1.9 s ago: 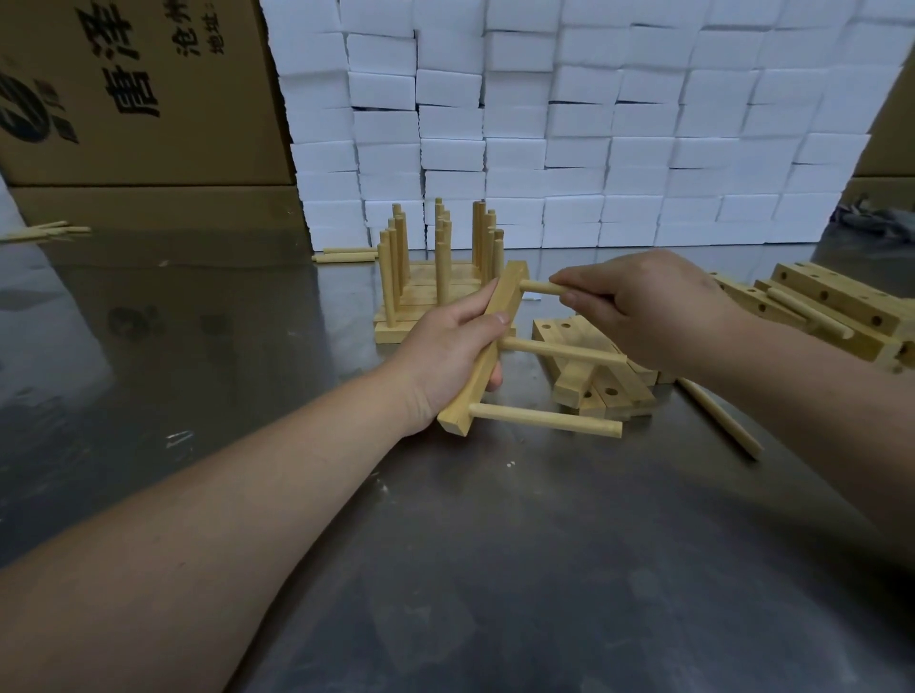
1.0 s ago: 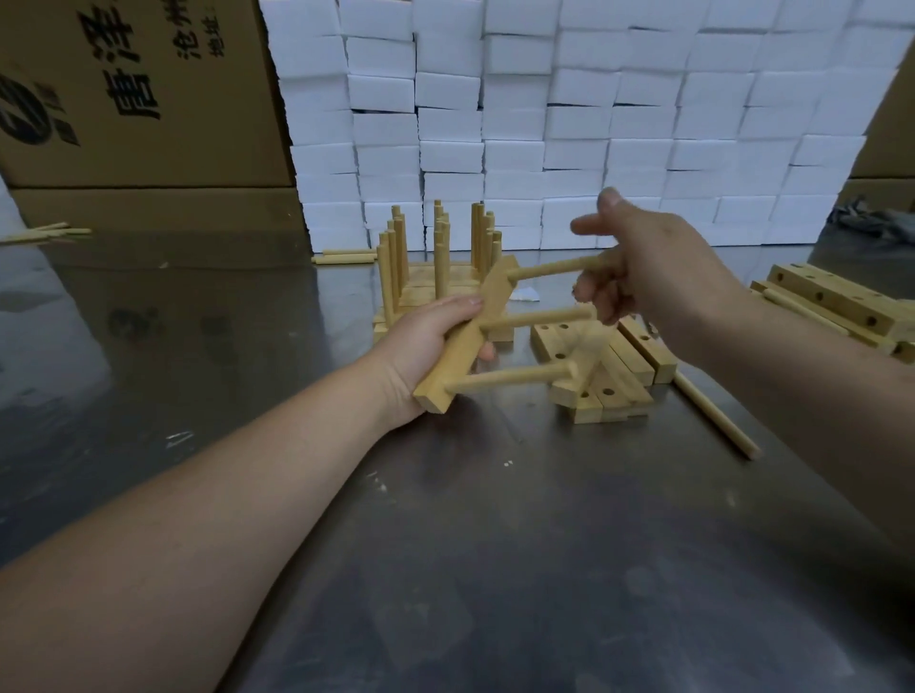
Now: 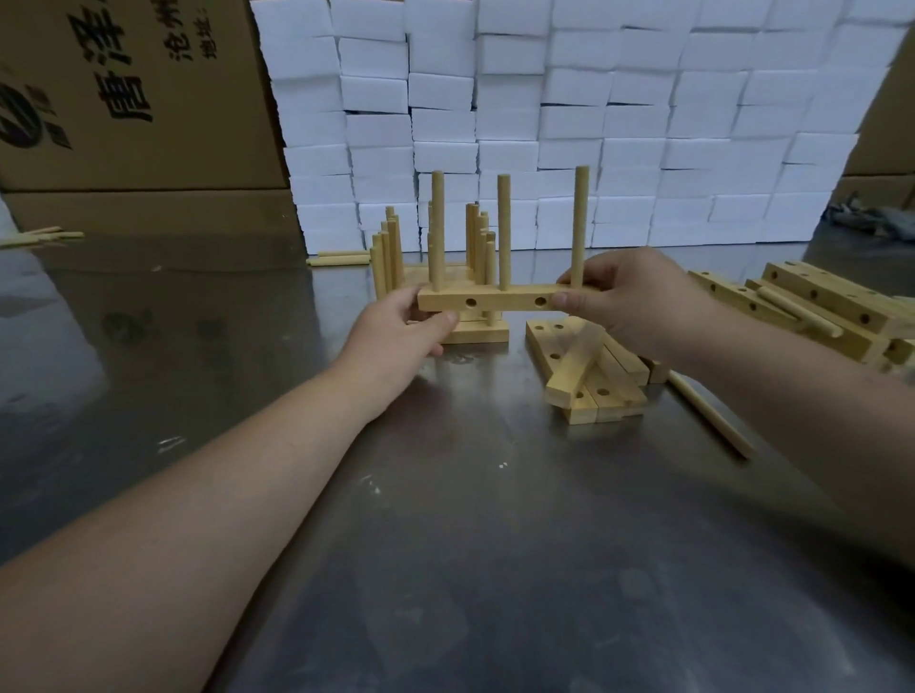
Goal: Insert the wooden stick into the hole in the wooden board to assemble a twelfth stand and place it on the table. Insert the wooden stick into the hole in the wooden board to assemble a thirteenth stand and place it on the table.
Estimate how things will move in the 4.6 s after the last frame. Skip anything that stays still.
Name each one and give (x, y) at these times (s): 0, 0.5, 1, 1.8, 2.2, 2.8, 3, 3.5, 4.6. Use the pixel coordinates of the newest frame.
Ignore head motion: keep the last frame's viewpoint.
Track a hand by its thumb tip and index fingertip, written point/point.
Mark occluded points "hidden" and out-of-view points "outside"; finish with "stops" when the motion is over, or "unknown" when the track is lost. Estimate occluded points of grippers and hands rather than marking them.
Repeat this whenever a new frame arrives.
wooden board with holes and pegs: (495, 297) (471, 335) (446, 343) (444, 335) (448, 323) (437, 319) stops
wooden board with holes: (575, 363) (575, 363) (575, 363) (575, 363) (575, 363) (575, 363) (588, 350) (544, 301) (526, 284)
round wooden stick: (579, 226) (524, 271) (495, 291) (491, 285) (492, 274) stops
left hand: (449, 303)/(444, 281) (419, 338)/(408, 324) (398, 343)/(375, 328) (399, 331)/(370, 327) (406, 318)/(378, 314) (519, 329)/(515, 320) (608, 367)/(579, 319) (485, 319)/(525, 320) (498, 320)/(528, 313)
right hand: (541, 286)/(543, 292) (539, 316)/(534, 295) (538, 308)/(530, 298) (533, 314)/(524, 314) (520, 327)/(520, 329) (657, 299)/(650, 317) (663, 327)/(652, 330) (650, 319)/(619, 318) (649, 322)/(654, 333)

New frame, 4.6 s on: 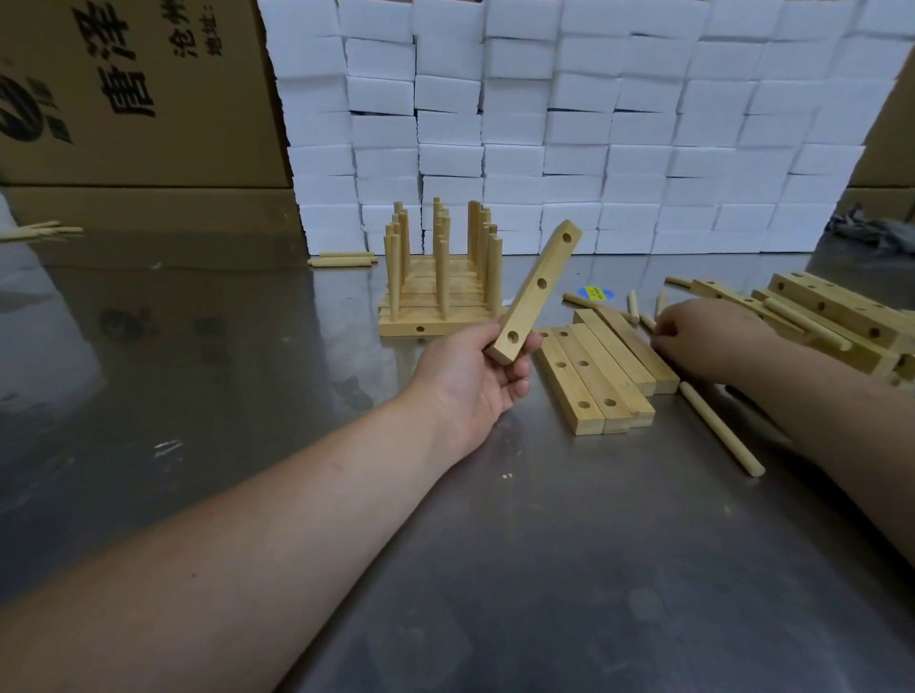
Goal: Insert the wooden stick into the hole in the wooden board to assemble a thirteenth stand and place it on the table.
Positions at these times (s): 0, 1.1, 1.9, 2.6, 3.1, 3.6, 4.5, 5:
wooden board with holes: (535, 291) (502, 283) (507, 273) (492, 282) (501, 284) (503, 289) (490, 300) (503, 311)
round wooden stick: hidden (539, 338) (547, 349) (542, 338) (543, 344) (542, 345) (558, 330) (559, 372)
round wooden stick: (722, 429) (722, 429) (722, 429) (722, 429) (722, 431) (634, 276) (550, 291) (560, 300)
left hand: (503, 327)/(534, 320) (473, 321)/(495, 314) (480, 305)/(502, 282) (467, 309)/(499, 319) (469, 311)/(505, 319) (470, 312)/(503, 319) (475, 331)/(502, 290) (482, 292)/(509, 293)
right hand: (655, 331)/(659, 342) (515, 327)/(501, 321) (510, 335)/(501, 333) (635, 278)/(620, 304) (674, 394)/(690, 373) (642, 206)/(644, 235) (556, 277)/(552, 278) (551, 293)/(540, 294)

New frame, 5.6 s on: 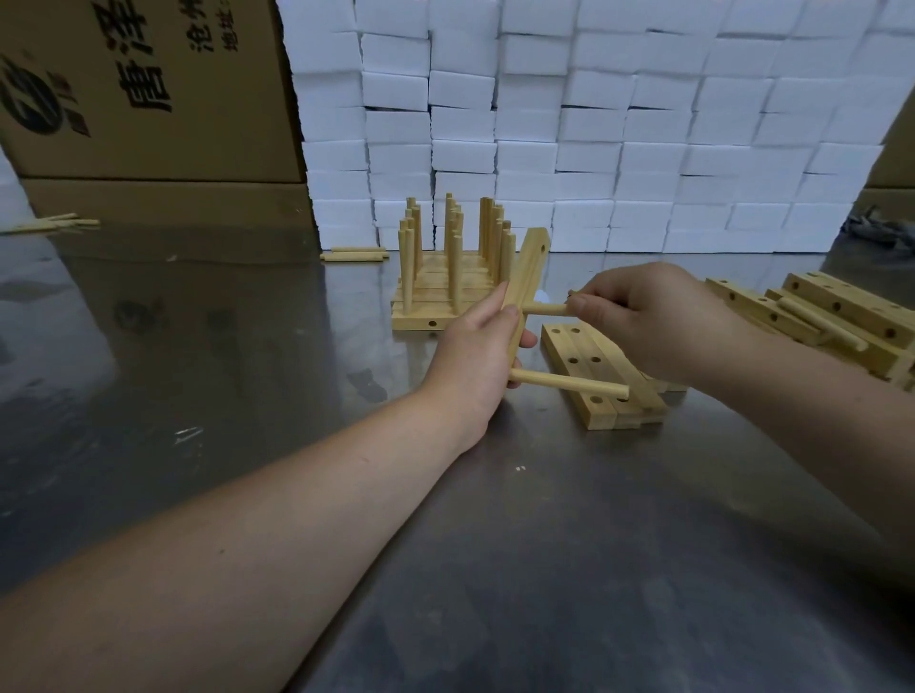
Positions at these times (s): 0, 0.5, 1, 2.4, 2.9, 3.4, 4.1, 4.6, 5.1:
wooden board with holes: (519, 303) (506, 301) (513, 305) (519, 308) (521, 309) (525, 314) (525, 316) (524, 314) (496, 312)
round wooden stick: (569, 383) (559, 369) (562, 375) (566, 382) (567, 386) (572, 388) (573, 395) (570, 398) (515, 336)
round wooden stick: (575, 310) (571, 300) (576, 308) (584, 314) (586, 316) (592, 320) (595, 326) (593, 327) (555, 288)
round wooden stick: hidden hidden hidden (595, 253) (599, 255) (604, 259) (606, 263) (606, 264) (575, 246)
left hand: (511, 303)/(514, 271) (498, 299)/(513, 277) (504, 301)/(519, 277) (514, 302)/(516, 276) (515, 302)/(519, 279) (522, 300)/(524, 282) (520, 299)/(529, 275) (520, 297)/(527, 270) (489, 305)/(508, 315)
right hand: (565, 288)/(566, 315) (625, 197)/(596, 260) (679, 341)/(674, 342) (613, 230)/(600, 244) (606, 238)/(594, 239) (610, 247)/(599, 253) (604, 247)/(608, 266) (604, 244)/(597, 271) (675, 228)/(631, 218)

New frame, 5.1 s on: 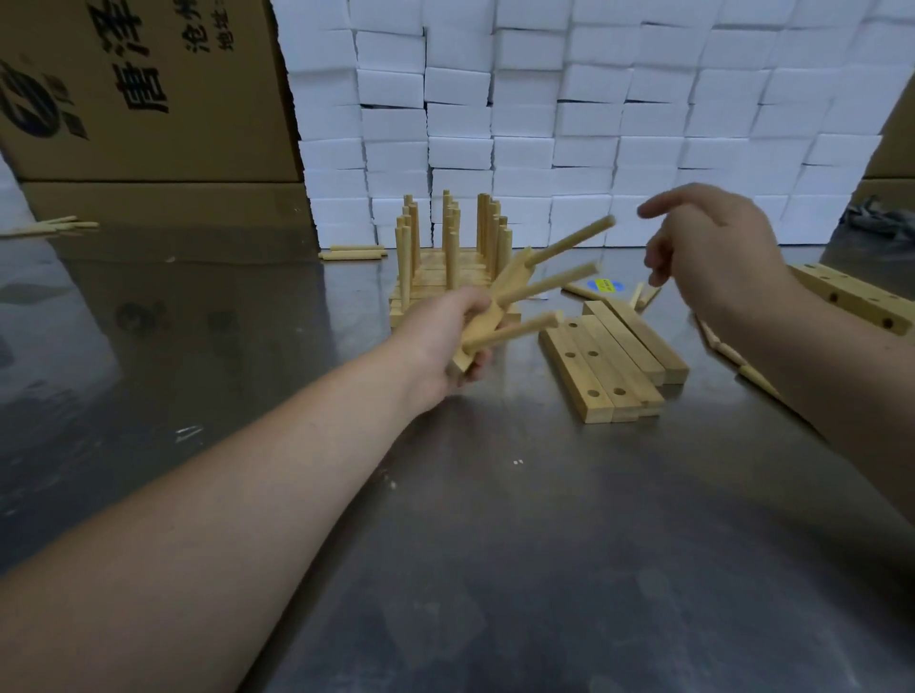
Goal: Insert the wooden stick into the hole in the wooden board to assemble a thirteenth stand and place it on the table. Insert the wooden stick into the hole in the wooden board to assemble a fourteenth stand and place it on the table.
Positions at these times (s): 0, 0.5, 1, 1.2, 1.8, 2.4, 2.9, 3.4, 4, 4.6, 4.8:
wooden board with holes: (493, 307) (500, 326) (514, 288) (500, 305) (457, 336) (455, 328) (455, 325) (454, 325) (455, 316) stops
round wooden stick: (512, 332) (427, 316) (447, 221) (432, 245) (398, 288) (398, 284) (399, 279) (398, 278) (400, 270) stops
round wooden stick: (550, 283) (514, 282) (516, 223) (497, 243) (455, 286) (452, 280) (452, 278) (451, 276) (450, 270) stops
round wooden stick: (570, 240) (583, 250) (590, 224) (567, 243) (514, 285) (507, 277) (507, 278) (506, 278) (502, 269) stops
left hand: (486, 301)/(505, 310) (483, 314)/(511, 329) (450, 288)/(437, 266) (440, 300)/(426, 280) (409, 328)/(389, 317) (405, 323)/(391, 324) (406, 316)/(392, 317) (408, 317)/(393, 317) (410, 308)/(395, 310) (512, 333)/(503, 302) (610, 388)/(596, 335)
right hand: (670, 221)/(626, 211) (556, 306)/(544, 270) (571, 286)/(575, 281) (568, 296)/(564, 282) (554, 326)/(547, 310) (547, 336)/(535, 326) (546, 339)/(536, 336) (544, 340)/(533, 337) (542, 345)/(531, 338) (643, 305)/(626, 297) (675, 331)/(672, 311)

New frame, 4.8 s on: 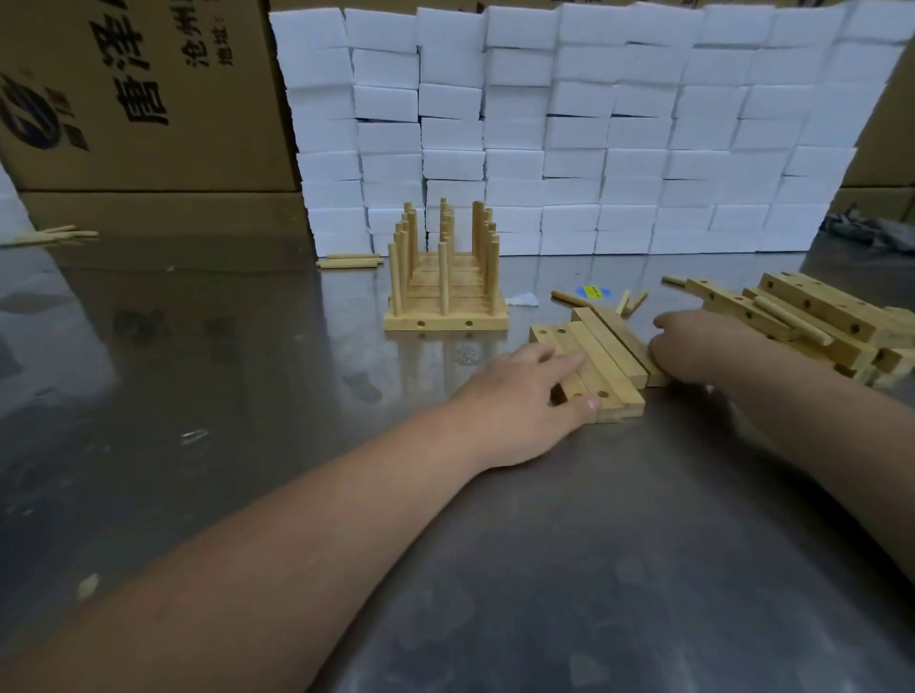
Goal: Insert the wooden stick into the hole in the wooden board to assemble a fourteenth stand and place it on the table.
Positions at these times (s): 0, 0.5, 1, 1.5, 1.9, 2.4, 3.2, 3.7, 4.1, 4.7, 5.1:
wooden board with holes: (563, 372) (546, 372) (541, 368) (521, 357) (468, 321) (453, 335) (457, 325) stops
round wooden stick: hidden hidden hidden (680, 341) (541, 273) (488, 359) (513, 361) (514, 360) (519, 357) (515, 374) (512, 370)
left hand: (594, 391)/(582, 341) (595, 398)/(560, 366) (572, 391)/(536, 361) (515, 357)/(507, 362) (448, 331)/(469, 333) (428, 331)/(451, 336) (438, 337)/(463, 319) (444, 331)/(463, 338) (435, 337)/(453, 322) (433, 333)/(462, 328) (430, 343)/(464, 333)
right hand: (658, 337)/(656, 318) (674, 346)/(681, 332) (690, 349)/(711, 352) (702, 342)/(702, 356) (566, 280)/(548, 245) (493, 370)/(485, 361) (517, 357)/(502, 350) (521, 353)/(501, 352) (525, 351)/(505, 351) (511, 373)/(495, 379) (504, 374)/(496, 378)

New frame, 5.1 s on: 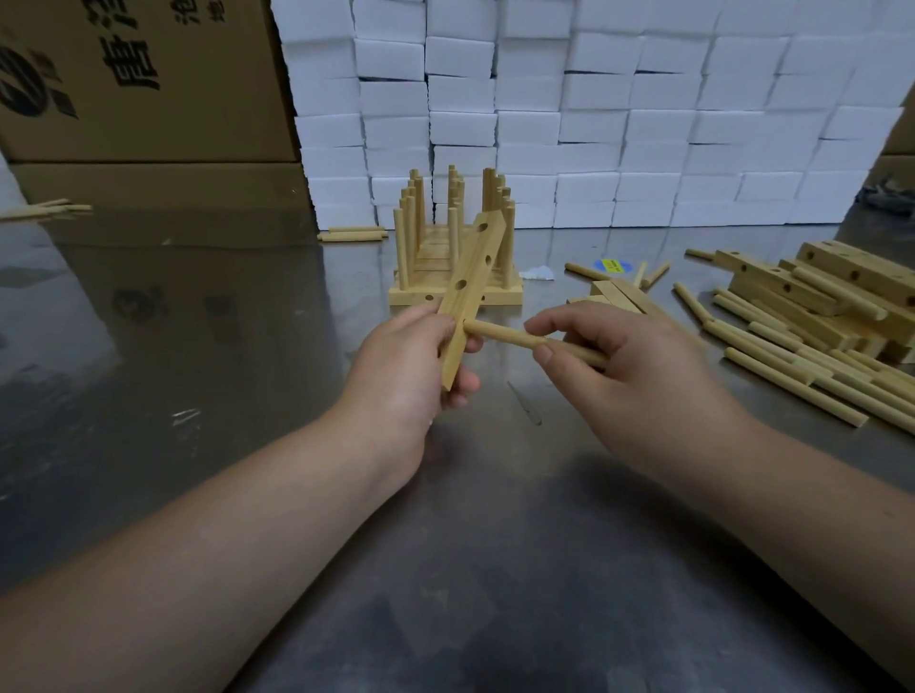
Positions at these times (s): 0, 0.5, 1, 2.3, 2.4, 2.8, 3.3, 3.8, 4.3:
wooden board with holes: (470, 296) (463, 291) (444, 281) (466, 284) (467, 282) (466, 276) (449, 281) (458, 283) (483, 286)
round wooden stick: (536, 343) (543, 329) (533, 360) (528, 380) (529, 378) (528, 369) (519, 366) (523, 375) (536, 392)
round wooden stick: hidden hidden hidden hidden hidden hidden hidden (722, 337) (566, 304)
left hand: (441, 315)/(479, 304) (453, 313)/(473, 320) (438, 286)/(467, 288) (442, 293)/(473, 333) (442, 292)/(476, 330) (452, 295)/(482, 316) (437, 295)/(452, 287) (444, 299)/(454, 289) (463, 306)/(481, 275)
right hand: (527, 348)/(519, 352) (540, 330)/(526, 320) (525, 363)/(501, 360) (492, 374)/(466, 366) (495, 372)/(469, 367) (500, 349)/(486, 374) (729, 357)/(737, 354) (738, 344)/(725, 328) (581, 299)/(552, 284)

